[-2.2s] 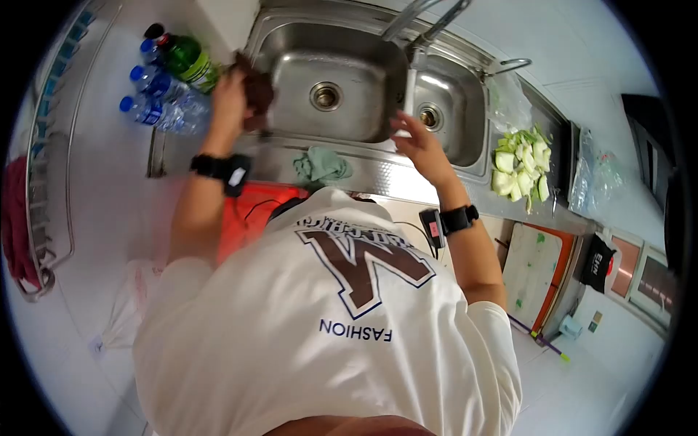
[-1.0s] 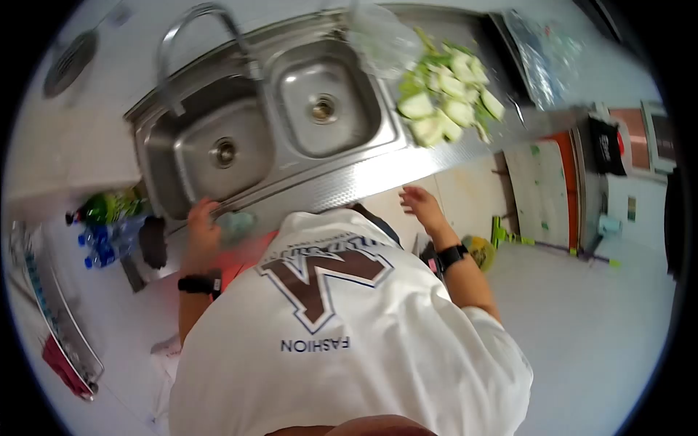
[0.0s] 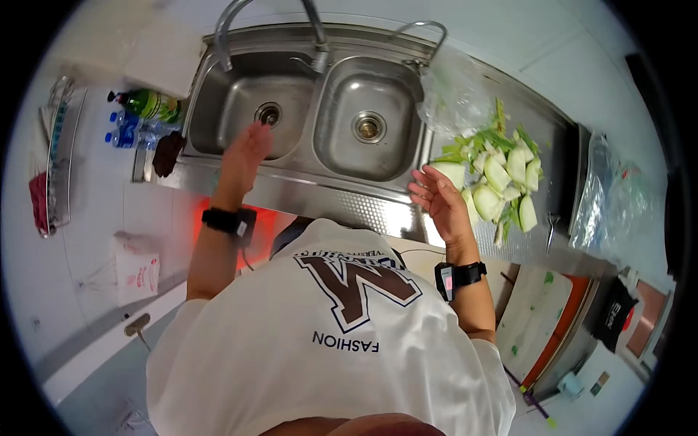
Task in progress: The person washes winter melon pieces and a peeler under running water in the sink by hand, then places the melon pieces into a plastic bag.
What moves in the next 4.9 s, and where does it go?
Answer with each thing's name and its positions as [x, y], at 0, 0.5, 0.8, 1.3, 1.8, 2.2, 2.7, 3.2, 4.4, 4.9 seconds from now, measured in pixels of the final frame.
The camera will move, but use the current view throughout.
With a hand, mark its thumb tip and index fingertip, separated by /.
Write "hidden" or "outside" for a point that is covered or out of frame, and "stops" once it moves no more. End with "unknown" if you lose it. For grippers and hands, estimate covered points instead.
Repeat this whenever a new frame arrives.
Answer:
left hand: [248, 134]/[259, 127] [226, 92]/[239, 81] [234, 83]/[248, 73] [241, 74]/[261, 67] [261, 69]/[271, 67] [245, 76]/[254, 75] [238, 75]/[244, 76] [247, 73]/[255, 78] [244, 113]/[251, 111] [236, 87]/[258, 76]
right hand: [443, 179]/[426, 168] [299, 84]/[302, 80] [289, 67]/[295, 59] [290, 69]/[290, 61] [263, 61]/[248, 68] [246, 71]/[236, 80] [243, 95]/[245, 90] [254, 97]/[242, 89] [466, 133]/[490, 131] [543, 168]/[539, 149]

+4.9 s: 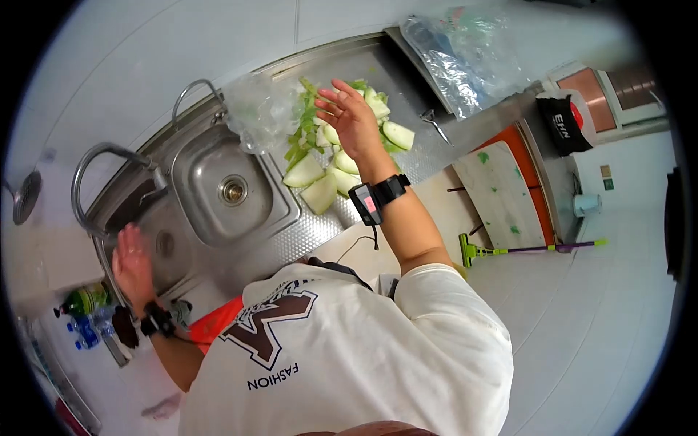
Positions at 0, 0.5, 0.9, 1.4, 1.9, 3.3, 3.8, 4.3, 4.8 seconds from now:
winter melon piece: [303, 172] [303, 172] [296, 179] [271, 174] [137, 229] [145, 242] [141, 241] [135, 230] [136, 230]
left hand: [116, 249]/[122, 230] [148, 278]/[152, 271] [162, 270]/[164, 268] [152, 265]/[155, 259] [126, 239]/[131, 232] [127, 229]/[138, 230] [132, 230]/[132, 228] [131, 231]/[127, 226] [126, 231]/[133, 227]
right hand: [339, 99]/[331, 88] [329, 132]/[329, 124] [305, 178]/[289, 166] [271, 184]/[270, 165] [136, 234]/[135, 224] [146, 249]/[146, 238] [139, 240]/[136, 227] [136, 226]/[140, 227] [141, 226]/[147, 218]

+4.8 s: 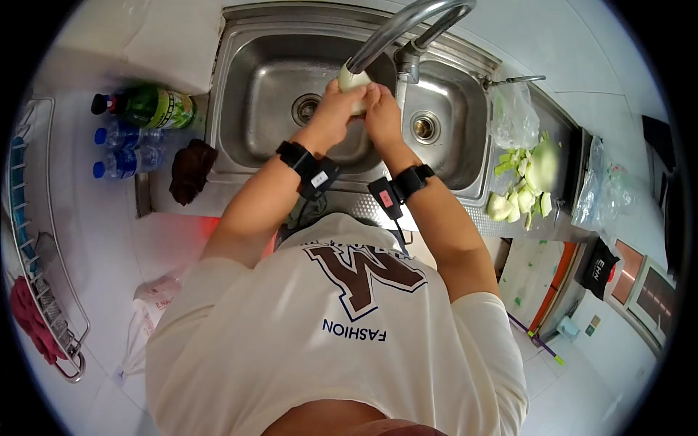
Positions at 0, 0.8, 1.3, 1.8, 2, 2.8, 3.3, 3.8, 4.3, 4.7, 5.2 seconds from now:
winter melon piece: [353, 85] [343, 75] [351, 79] [311, 103] [317, 120] [333, 102] [328, 118] [336, 118] [344, 119] [332, 82] [356, 122]
winter melon piece: [497, 207] [497, 207] [497, 207] [499, 200] [494, 205] [382, 86] [338, 83] [348, 86] [359, 97] [352, 90] [349, 91]
left hand: [357, 79]/[360, 82] [334, 57]/[344, 67] [349, 74]/[356, 73] [320, 97]/[313, 94] [322, 110]/[319, 110] [340, 99]/[332, 87] [331, 95]/[336, 93] [350, 93]/[344, 100] [342, 90]/[366, 100] [355, 87]/[352, 80] [366, 110]/[353, 96]
right hand: [369, 88]/[372, 85] [398, 113]/[395, 108] [408, 119]/[404, 113] [496, 175]/[503, 173] [498, 206]/[498, 209] [386, 99]/[383, 96] [343, 100]/[341, 92] [352, 105]/[349, 98] [358, 104]/[346, 114] [377, 91]/[360, 100] [362, 83]/[354, 86]

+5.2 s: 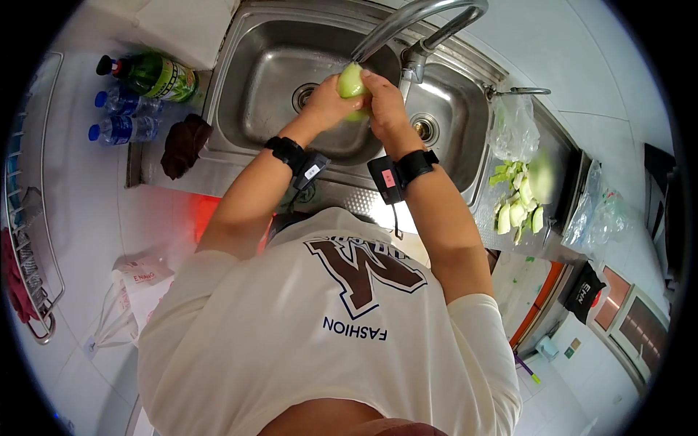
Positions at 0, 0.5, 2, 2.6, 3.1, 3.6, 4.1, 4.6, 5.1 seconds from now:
winter melon piece: [354, 112] [351, 111] [339, 122] [335, 121] [339, 117] [339, 99] [337, 109] [333, 116] [334, 107]
winter melon piece: [351, 82] [347, 83] [342, 91] [339, 91] [341, 85] [340, 67] [339, 79] [339, 85] [339, 74]
left hand: [365, 101]/[355, 86] [360, 100]/[346, 81] [351, 113]/[346, 93] [349, 113]/[344, 93] [354, 108]/[346, 89] [355, 82]/[347, 69] [348, 100]/[340, 82] [348, 107]/[345, 87] [349, 93]/[342, 75]
right hand: [365, 74]/[357, 77] [363, 74]/[353, 74] [357, 82]/[360, 83] [354, 85]/[353, 87] [375, 68]/[369, 71] [354, 79]/[353, 77] [359, 75]/[360, 74] [356, 84]/[357, 85] [379, 67]/[375, 71]

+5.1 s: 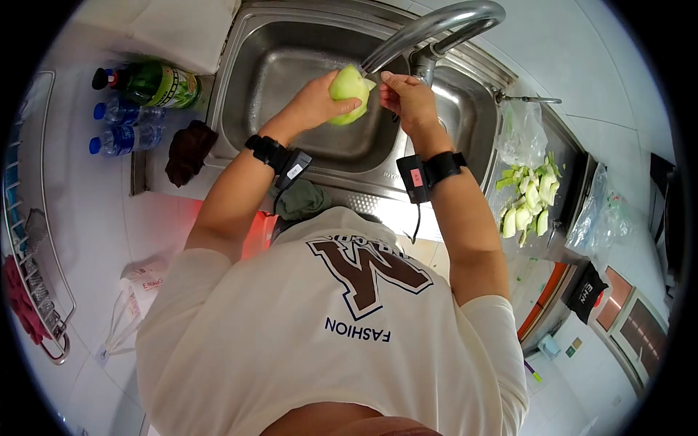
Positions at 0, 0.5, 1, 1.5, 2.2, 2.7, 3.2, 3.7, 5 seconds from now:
winter melon piece: [342, 117] [342, 106] [348, 113] [346, 109] [368, 137] [363, 134] [348, 120] [313, 127] [290, 122]
winter melon piece: [350, 89] [355, 89] [366, 99] [389, 105] [375, 110] [378, 132] [360, 118] [326, 123] [302, 117]
winter melon piece: [508, 221] [508, 221] [508, 221] [508, 221] [508, 221] [508, 221] [505, 214] [503, 213] [358, 62]
left hand: [359, 103]/[350, 82] [345, 70]/[346, 68] [360, 98]/[365, 97] [344, 104]/[359, 89] [375, 105]/[385, 101] [372, 117]/[374, 117] [349, 107]/[355, 103] [313, 113]/[317, 110] [284, 106]/[295, 104]
right hand: [389, 74]/[384, 78] [356, 95]/[362, 77] [355, 122]/[376, 83] [389, 108]/[389, 91] [387, 105]/[363, 104] [492, 161]/[495, 159] [507, 215]/[506, 221] [497, 218]/[504, 217] [356, 71]/[361, 62]

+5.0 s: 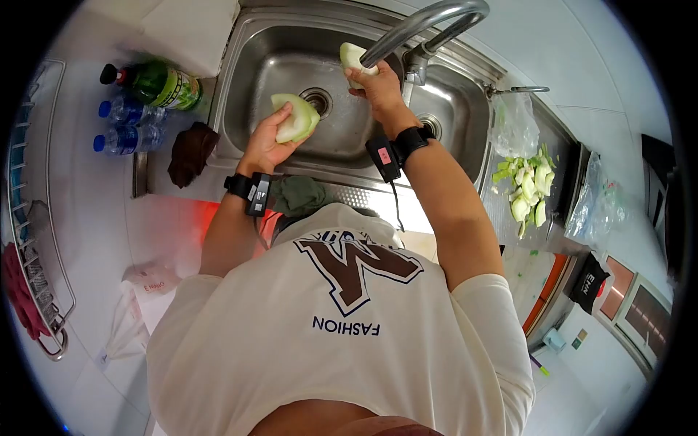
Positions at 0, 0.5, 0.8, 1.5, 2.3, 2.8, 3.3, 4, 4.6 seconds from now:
winter melon piece: [291, 120] [331, 94] [340, 97] [313, 113] [338, 126] [331, 129] [366, 156] [409, 162] [453, 223]
winter melon piece: [303, 114] [341, 86] [350, 90] [326, 105] [342, 107] [344, 128] [376, 156] [417, 161] [457, 219]
winter melon piece: [356, 61] [353, 86] [355, 80] [339, 109] [355, 96] [361, 132] [391, 160] [429, 164] [467, 215]
left hand: [286, 104]/[296, 103] [332, 84]/[337, 77] [341, 87]/[342, 78] [311, 99]/[324, 97] [349, 111]/[344, 95] [333, 114]/[342, 115] [367, 148]/[371, 139] [411, 154]/[413, 146] [457, 220]/[455, 209]
right hand: [354, 69]/[358, 61] [361, 84]/[345, 87] [370, 85]/[347, 88] [404, 68]/[404, 69] [346, 117]/[363, 93] [451, 146]/[427, 136] [546, 262]/[540, 252] [572, 267]/[566, 265] [599, 236]/[604, 232]

